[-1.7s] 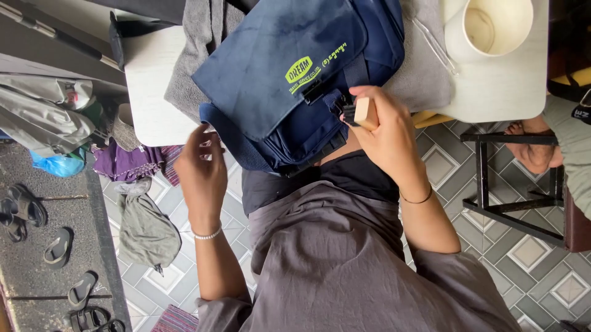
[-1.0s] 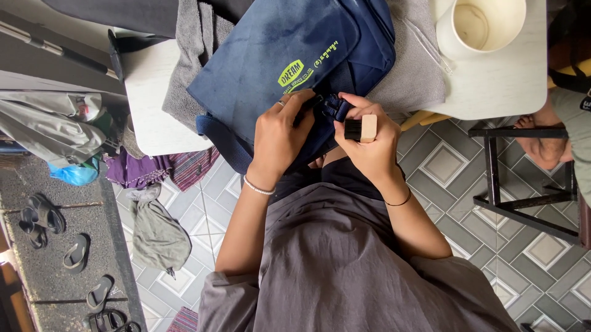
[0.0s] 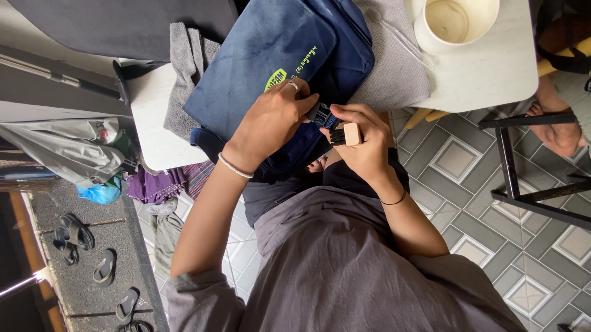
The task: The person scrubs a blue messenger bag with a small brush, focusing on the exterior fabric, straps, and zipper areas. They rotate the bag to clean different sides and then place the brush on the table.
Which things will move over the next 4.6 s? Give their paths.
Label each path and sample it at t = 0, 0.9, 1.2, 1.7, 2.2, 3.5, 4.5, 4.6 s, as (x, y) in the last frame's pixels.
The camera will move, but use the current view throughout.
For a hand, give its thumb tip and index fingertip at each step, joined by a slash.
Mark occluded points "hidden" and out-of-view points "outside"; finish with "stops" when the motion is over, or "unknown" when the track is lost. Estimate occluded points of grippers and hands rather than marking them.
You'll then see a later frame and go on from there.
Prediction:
navy blue messenger bag: (282, 85) (280, 81) (280, 81) (281, 80) (284, 88) (297, 114) (288, 106) (291, 103)
small wooden brush with black bristles: (348, 135) (355, 129) (346, 131) (354, 115) (368, 111) (344, 258) (385, 46) (349, 64)
left hand: (303, 119)/(315, 104) (313, 127)/(314, 102) (316, 126)/(318, 103) (316, 122)/(322, 102) (216, 109)/(177, 99) (222, 254)/(227, 168) (227, 128)/(221, 137) (235, 129)/(224, 120)
right hand: (323, 125)/(330, 109) (318, 125)/(330, 111) (311, 125)/(324, 108) (314, 120)/(327, 105) (333, 107)/(352, 103) (289, 217)/(326, 227) (354, 53)/(399, 33) (326, 80)/(357, 51)

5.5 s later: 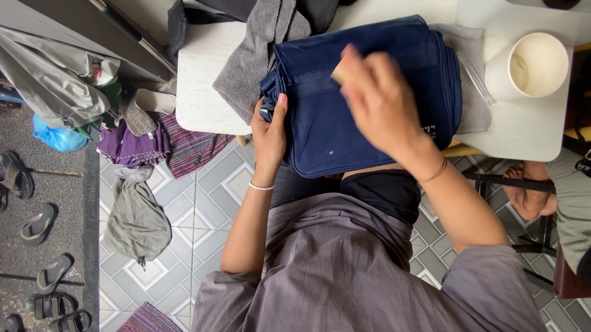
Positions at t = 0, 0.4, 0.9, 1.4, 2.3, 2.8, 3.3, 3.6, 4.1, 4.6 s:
small wooden brush with black bristles: (349, 76) (315, 141) (386, 87) (419, 117) (444, 46) (417, 41) (382, 37) (376, 17) (347, 24) (327, 57)
left hand: (281, 96)/(278, 93) (276, 94)/(279, 94) (285, 98)/(278, 92) (286, 97)/(280, 93) (286, 100)/(280, 101) (284, 100)/(280, 100) (284, 100)/(276, 94) (282, 102)/(273, 92) (281, 102)/(263, 91) (270, 98)/(271, 94)
right hand: (345, 85)/(346, 51) (308, 149)/(297, 134) (378, 100)/(382, 76) (414, 122)/(417, 110) (435, 61)/(450, 40) (412, 53)/(424, 35) (385, 51)/(382, 25) (374, 33)/(380, 11) (348, 40)/(349, 22) (327, 74)/(322, 44)

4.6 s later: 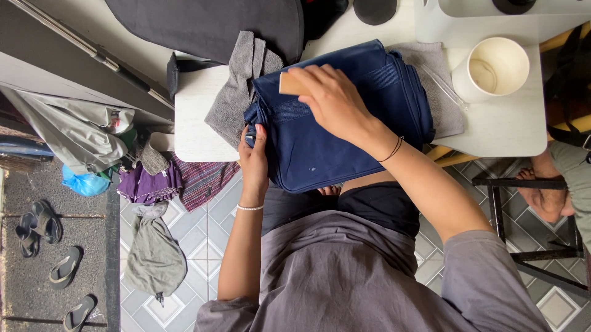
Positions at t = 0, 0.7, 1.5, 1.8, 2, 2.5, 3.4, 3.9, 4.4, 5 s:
small wooden brush with black bristles: (297, 84) (304, 92) (298, 104) (293, 133) (300, 114) (324, 136) (325, 122) (342, 117) (399, 113) (359, 79)
left hand: (256, 125)/(258, 122) (261, 157)/(253, 151) (278, 152)/(259, 141) (264, 125)/(256, 114) (266, 120)/(256, 107) (263, 116)/(257, 106) (274, 89)/(266, 69) (273, 87)/(266, 68) (274, 87)/(268, 69) (267, 87)/(270, 72)
right hand: (300, 99)/(291, 74) (309, 104)/(297, 80) (308, 113)/(294, 92) (306, 137)/(287, 124) (314, 116)/(296, 103) (325, 139)/(316, 130) (317, 130)/(324, 101) (336, 126)/(340, 100) (391, 120)/(399, 93) (353, 92)/(355, 61)

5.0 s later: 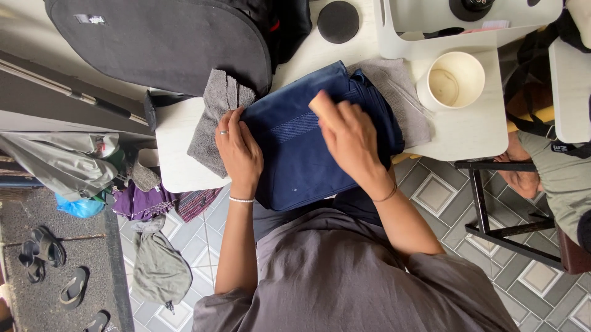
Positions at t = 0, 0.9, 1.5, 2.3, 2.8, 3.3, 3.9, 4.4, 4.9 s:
small wooden brush with black bristles: (325, 109) (324, 76) (295, 97) (263, 103) (258, 111) (262, 143) (282, 144) (281, 131) (305, 136)
left hand: (241, 122)/(242, 108) (241, 130)/(240, 132) (233, 127)/(228, 115) (219, 127)/(222, 113) (217, 126)/(220, 116) (215, 124)/(222, 116) (230, 119)/(226, 115) stops
right hand: (322, 120)/(319, 94) (318, 88)/(316, 64) (287, 112)/(293, 87) (267, 112)/(269, 102) (266, 121)/(249, 103) (267, 144)/(259, 133) (292, 148)/(288, 142) (290, 138)/(292, 130) (301, 128)/(300, 120)

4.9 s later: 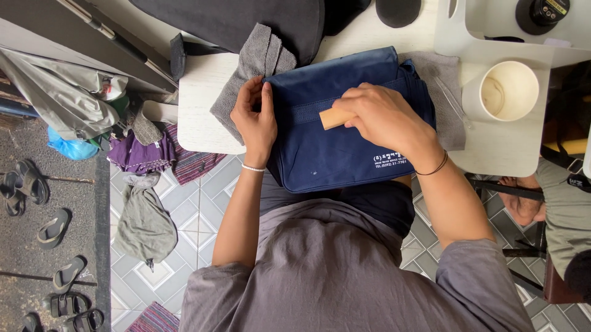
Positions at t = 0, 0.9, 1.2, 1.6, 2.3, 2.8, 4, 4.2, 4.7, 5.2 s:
navy blue messenger bag: (349, 120) (345, 121) (347, 121) (347, 120) (346, 123) (350, 120) (351, 121) (351, 124) (357, 124) (356, 130)
small wooden brush with black bristles: (337, 116) (358, 77) (380, 73) (384, 57) (357, 78) (320, 126) (404, 151) (417, 147) (367, 153) (347, 166)
left hand: (263, 84)/(261, 78) (264, 83)/(261, 76) (265, 83)/(262, 77) (266, 83)/(263, 77) (263, 84)/(261, 78) (260, 82)/(258, 76) (264, 82)/(263, 75) (262, 84)/(257, 76) (297, 177)/(263, 168) (299, 195)/(271, 173)
right hand: (336, 107)/(336, 98) (379, 79)/(375, 81) (407, 76)/(400, 81) (404, 60)/(402, 60) (374, 84)/(371, 79) (325, 136)/(329, 131) (398, 162)/(410, 141) (410, 156)/(427, 136) (362, 162)/(369, 142) (347, 175)/(343, 159)

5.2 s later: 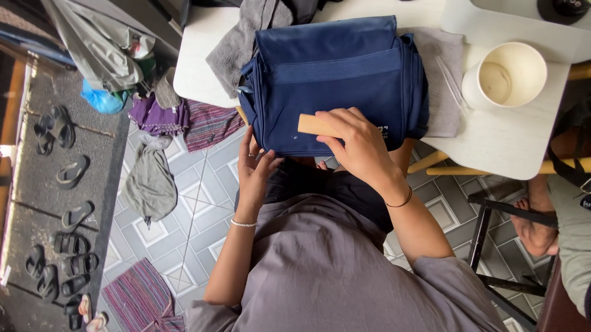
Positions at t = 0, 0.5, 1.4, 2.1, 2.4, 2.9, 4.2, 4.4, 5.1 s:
navy blue messenger bag: (334, 88) (326, 87) (308, 96) (312, 107) (312, 107) (318, 90) (315, 87) (319, 86) (326, 87)
small wooden brush with black bristles: (320, 125) (301, 123) (278, 114) (288, 103) (290, 98) (302, 93) (286, 69) (300, 69) (356, 136)
left hand: (273, 151)/(251, 127) (276, 154)/(249, 124) (257, 156)/(245, 134) (252, 177)/(258, 181) (247, 138)/(238, 161) (269, 140)/(257, 126) (266, 138)/(256, 113) (267, 138)/(257, 115) (257, 115)/(259, 123)
right hand: (319, 136)/(317, 117) (299, 134)/(295, 111) (279, 123)/(276, 105) (284, 110)/(288, 94) (287, 103)/(290, 86) (302, 101)/(303, 83) (287, 87)/(286, 65) (303, 85)/(303, 66) (351, 141)/(364, 129)

